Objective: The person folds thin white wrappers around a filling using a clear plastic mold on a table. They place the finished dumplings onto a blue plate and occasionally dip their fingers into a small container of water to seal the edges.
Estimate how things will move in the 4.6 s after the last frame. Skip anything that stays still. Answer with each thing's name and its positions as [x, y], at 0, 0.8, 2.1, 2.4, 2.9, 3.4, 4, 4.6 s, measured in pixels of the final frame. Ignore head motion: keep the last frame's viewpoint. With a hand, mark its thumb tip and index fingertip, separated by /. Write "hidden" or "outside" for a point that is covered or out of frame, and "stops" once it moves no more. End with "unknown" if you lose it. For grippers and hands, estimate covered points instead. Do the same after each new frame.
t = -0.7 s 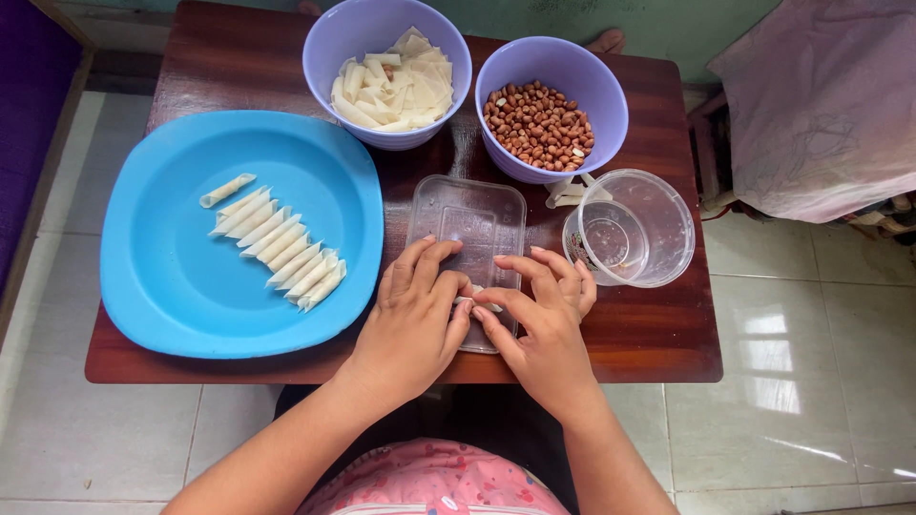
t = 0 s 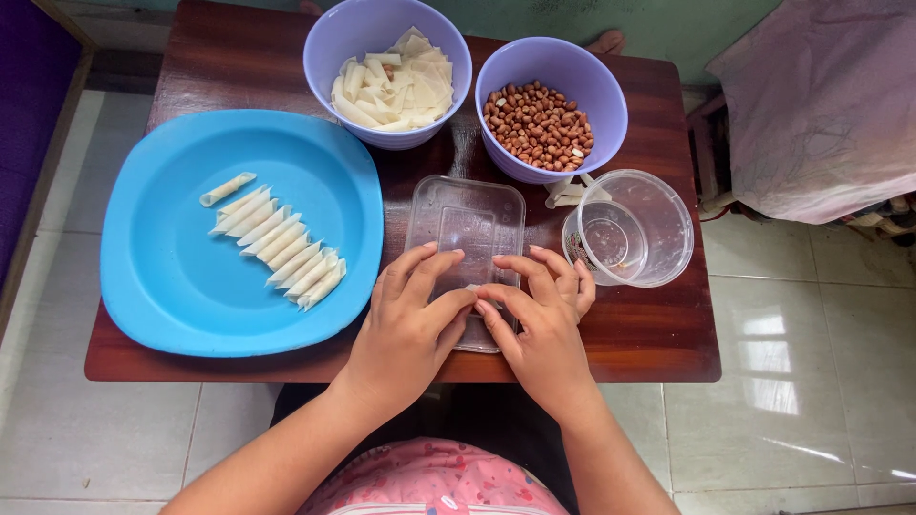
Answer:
right hand: [477, 304]/[478, 296] [642, 251]/[621, 246] [496, 297]/[479, 290] [497, 298]/[478, 295] [508, 303]/[488, 295] [477, 303]/[482, 302] [479, 294]/[481, 294] [480, 297]/[479, 295]

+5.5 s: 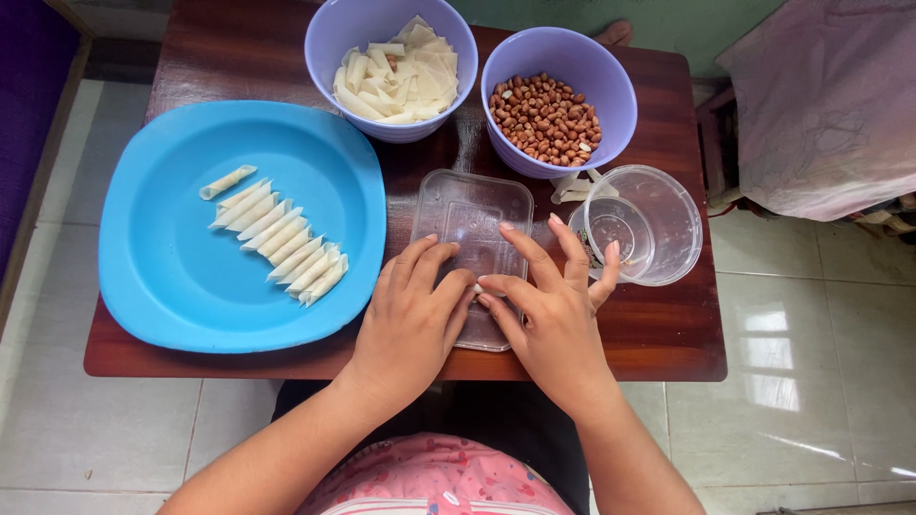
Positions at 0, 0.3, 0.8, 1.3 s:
small white wrapper roll: [475, 288] [474, 287] [483, 309] [476, 306]
left hand: [470, 290]/[466, 282] [470, 292]/[469, 273] [478, 313]/[486, 296] [483, 316]/[480, 300]
right hand: [484, 296]/[486, 290] [486, 294]/[487, 291] [500, 310]/[485, 305] [499, 316]/[487, 303]

